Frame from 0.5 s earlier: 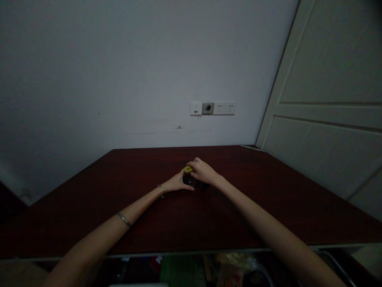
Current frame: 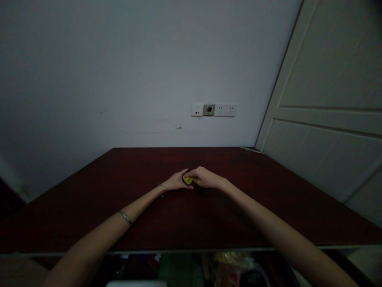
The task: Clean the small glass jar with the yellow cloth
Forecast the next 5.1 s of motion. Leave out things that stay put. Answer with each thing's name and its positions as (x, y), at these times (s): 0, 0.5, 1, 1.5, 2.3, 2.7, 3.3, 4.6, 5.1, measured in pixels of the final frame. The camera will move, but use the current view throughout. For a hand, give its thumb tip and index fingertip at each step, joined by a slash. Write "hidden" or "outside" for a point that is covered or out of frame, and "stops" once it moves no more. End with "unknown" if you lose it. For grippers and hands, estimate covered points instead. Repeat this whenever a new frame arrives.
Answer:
yellow and black cloth: (190, 180) (200, 176) (193, 171) (193, 175) (194, 183) (207, 174) (198, 173) (189, 170) (188, 173)
left hand: (192, 189)/(192, 171) (192, 188)/(192, 174) (193, 189)/(192, 174) (193, 189)/(191, 173) (193, 188)/(191, 173) (194, 189)/(188, 165) (194, 166)/(193, 158) (185, 173)/(191, 169) unknown
right hand: (195, 179)/(186, 181) (203, 177)/(198, 180) (200, 171)/(188, 170) unknown

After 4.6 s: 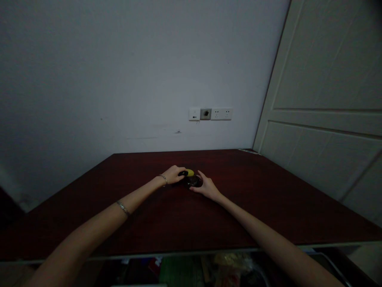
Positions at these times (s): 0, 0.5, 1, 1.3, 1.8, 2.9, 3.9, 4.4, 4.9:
yellow and black cloth: (188, 173) (187, 176) (186, 179) (188, 179) (191, 169) (189, 173) (197, 176) (194, 179) (188, 181)

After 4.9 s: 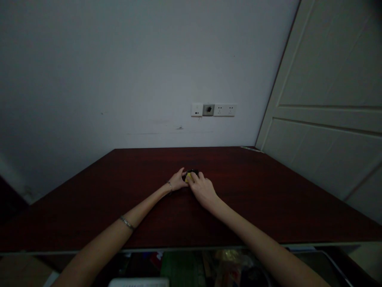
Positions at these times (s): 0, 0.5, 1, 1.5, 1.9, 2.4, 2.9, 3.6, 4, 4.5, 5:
yellow and black cloth: (190, 178) (198, 178) (210, 174) (210, 176) (210, 176) (210, 171) (198, 163) (201, 171) (200, 172) (200, 172) (200, 178)
left hand: (192, 186)/(186, 167) (194, 186)/(186, 167) (195, 185)/(186, 165) (199, 189)/(194, 164) (199, 187)/(194, 175) (197, 179)/(192, 166) (192, 177)/(187, 163) (196, 181)/(191, 167) stops
right hand: (194, 183)/(189, 178) (205, 180)/(195, 175) (209, 170)/(208, 161) (210, 171)/(208, 163) (210, 172)/(207, 164) (211, 165)/(210, 158) (197, 159)/(193, 152) (196, 165)/(193, 158) (195, 167)/(189, 162) (194, 167)/(190, 161) (195, 164)/(191, 161)

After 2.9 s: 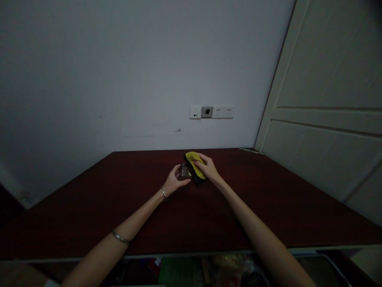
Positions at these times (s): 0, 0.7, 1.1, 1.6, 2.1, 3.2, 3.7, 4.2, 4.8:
yellow and black cloth: (196, 166) (199, 174) (197, 175) (197, 176) (198, 181) (198, 182) (199, 182) stops
left hand: (190, 180)/(185, 166) (194, 184)/(189, 170) (192, 181)/(189, 171) (194, 185)/(188, 169) (193, 184)/(189, 169) (194, 182)/(189, 169) (194, 183)/(189, 169) (194, 183)/(189, 169) (197, 187)/(192, 169)
right hand: (194, 162)/(191, 154) (194, 168)/(191, 161) (193, 170)/(187, 165) (192, 170)/(188, 164) (192, 167)/(188, 164) (194, 166)/(190, 164) (194, 165)/(190, 164) (193, 167)/(190, 163) (192, 168)/(189, 165)

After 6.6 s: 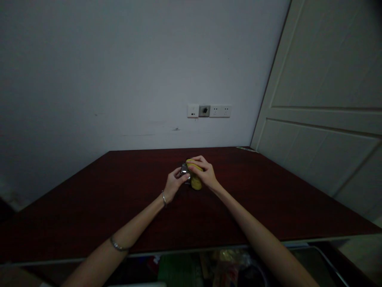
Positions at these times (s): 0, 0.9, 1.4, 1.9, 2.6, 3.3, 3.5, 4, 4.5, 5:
left hand: (189, 175)/(189, 168) (187, 173)/(187, 168) (186, 172)/(187, 168) (185, 169)/(188, 168) (189, 180)/(185, 162) (192, 180)/(188, 165) (193, 182)/(188, 166) (194, 184)/(188, 164) stops
right hand: (191, 167)/(188, 162) (190, 168)/(187, 162) (191, 166)/(188, 161) (184, 183)/(188, 156) (186, 171)/(188, 157) (191, 166)/(186, 161) stops

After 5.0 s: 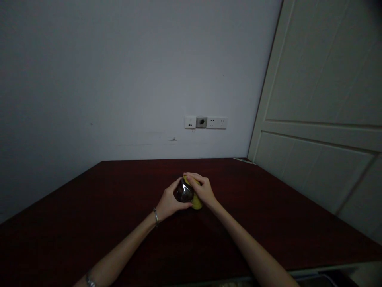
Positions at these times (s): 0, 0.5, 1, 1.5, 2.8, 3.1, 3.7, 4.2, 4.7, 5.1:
yellow and black cloth: (196, 197) (197, 199) (196, 195) (195, 195) (195, 194) (197, 199) (195, 194) (191, 189) (196, 190) (194, 192)
left hand: (191, 205)/(185, 177) (192, 205)/(185, 178) (191, 201)/(187, 180) (191, 197)/(187, 181) (193, 202)/(186, 181) (193, 203)/(185, 180) (190, 197)/(186, 180) (184, 187)/(184, 184) unknown
right hand: (189, 179)/(183, 176) (188, 179)/(183, 177) (192, 177)/(187, 174) (191, 179)/(186, 175) (186, 184)/(182, 180) (187, 183)/(183, 179) (193, 175)/(188, 173) (181, 200)/(184, 170) (187, 184)/(189, 170) (184, 185)/(186, 171)

